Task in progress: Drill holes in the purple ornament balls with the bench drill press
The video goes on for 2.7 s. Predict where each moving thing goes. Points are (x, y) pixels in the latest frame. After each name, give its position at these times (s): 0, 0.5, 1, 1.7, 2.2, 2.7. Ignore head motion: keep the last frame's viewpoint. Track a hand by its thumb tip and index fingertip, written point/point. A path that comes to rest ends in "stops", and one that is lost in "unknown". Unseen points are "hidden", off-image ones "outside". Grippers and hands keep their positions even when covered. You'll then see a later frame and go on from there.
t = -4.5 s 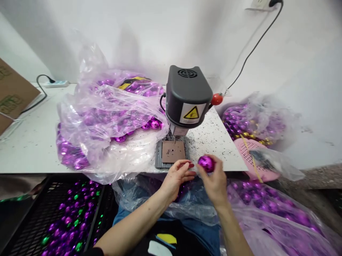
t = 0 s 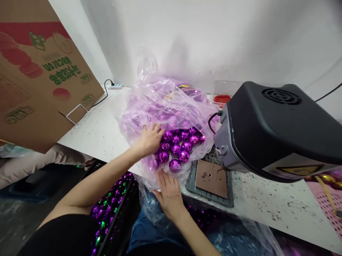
shiny purple ornament ball: (166, 146) (166, 146) (168, 142) (194, 174) (206, 169) (215, 173)
left hand: (158, 139)/(166, 131) (162, 145)/(164, 143) (173, 143)/(170, 134) (189, 167)/(195, 166) (211, 173)/(206, 162) (218, 179)/(215, 168)
right hand: (154, 189)/(157, 173) (155, 194)/(156, 174) (172, 204)/(167, 191) (216, 201)/(211, 191) (238, 198)/(229, 192) (252, 201)/(243, 193)

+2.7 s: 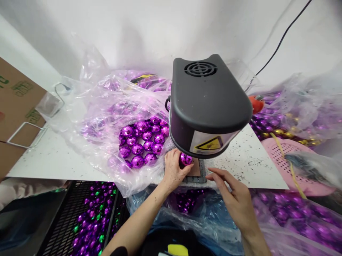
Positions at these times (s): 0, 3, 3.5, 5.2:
shiny purple ornament ball: (185, 159) (184, 196) hidden hidden
shiny purple ornament ball: (157, 149) (157, 149) (156, 146) (187, 158)
drill press lever with red knob: (255, 105) hidden hidden (274, 143)
left hand: (190, 163)/(186, 153) (190, 201)/(185, 169) (160, 149)/(156, 138) (191, 163)/(188, 152)
right hand: (213, 176)/(209, 170) (242, 94)/(242, 103) (240, 95)/(239, 103) (244, 130)/(242, 130)

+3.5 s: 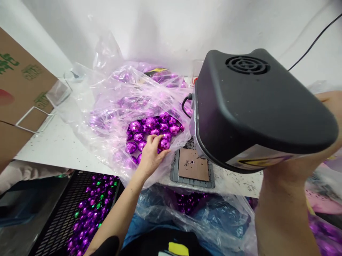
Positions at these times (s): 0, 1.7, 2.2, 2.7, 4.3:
shiny purple ornament ball: (165, 144) (196, 161) (196, 161) (196, 161) (192, 193)
drill press lever with red knob: hidden (329, 162) (297, 182) (277, 195) hidden
left hand: (168, 148)/(165, 136) (200, 166)/(198, 154) (200, 167)/(197, 154) (203, 169)/(200, 158) (198, 203)/(198, 178)
right hand: (293, 100)/(278, 108) (288, 141)/(281, 140) unknown

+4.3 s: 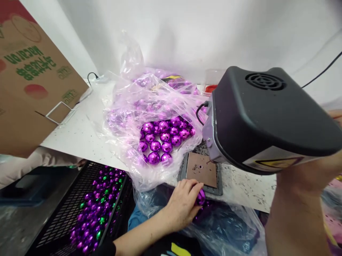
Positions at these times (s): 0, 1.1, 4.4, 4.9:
shiny purple ornament ball: (166, 159) (186, 158) (205, 167) (202, 179)
drill press lever with red knob: hidden (333, 125) (260, 193) (283, 171)
left hand: (205, 208)/(206, 183) (186, 155)/(190, 149) (207, 173)/(208, 161) (205, 190)/(206, 170)

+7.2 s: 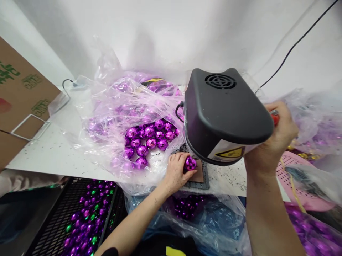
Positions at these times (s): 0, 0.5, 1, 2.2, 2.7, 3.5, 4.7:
shiny purple ornament ball: (190, 164) (191, 164) (191, 163) (191, 164) (188, 195) hidden hidden
shiny purple ornament ball: (141, 163) (141, 163) (141, 163) (141, 163) (141, 163) (162, 151) (189, 163)
drill press lever with red knob: (274, 117) (281, 160) (257, 187) hidden hidden (275, 116) (274, 117)
left hand: (194, 169)/(191, 156) (194, 169)/(193, 159) (193, 170)/(194, 158) (194, 170)/(193, 158) (193, 206)/(192, 180) (162, 149)/(163, 143) (195, 169)/(191, 157)
right hand: (255, 106)/(251, 118) (256, 145)/(252, 144) (235, 174)/(235, 172) unknown

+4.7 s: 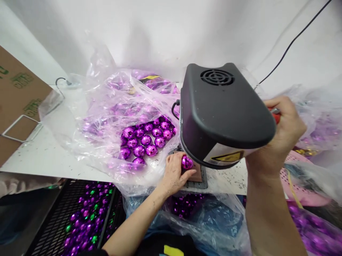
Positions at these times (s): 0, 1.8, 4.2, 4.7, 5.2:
shiny purple ornament ball: (186, 162) (189, 163) (86, 214) hidden hidden
shiny purple ornament ball: (138, 163) (138, 163) (138, 163) (139, 164) (154, 165)
drill press lever with red knob: (275, 115) (249, 188) hidden hidden hidden
left hand: (192, 168)/(188, 156) (194, 169)/(191, 157) (93, 215)/(95, 202) (142, 166)/(138, 159) (155, 169)/(159, 155)
right hand: (254, 102)/(249, 114) (228, 177)/(229, 174) unknown

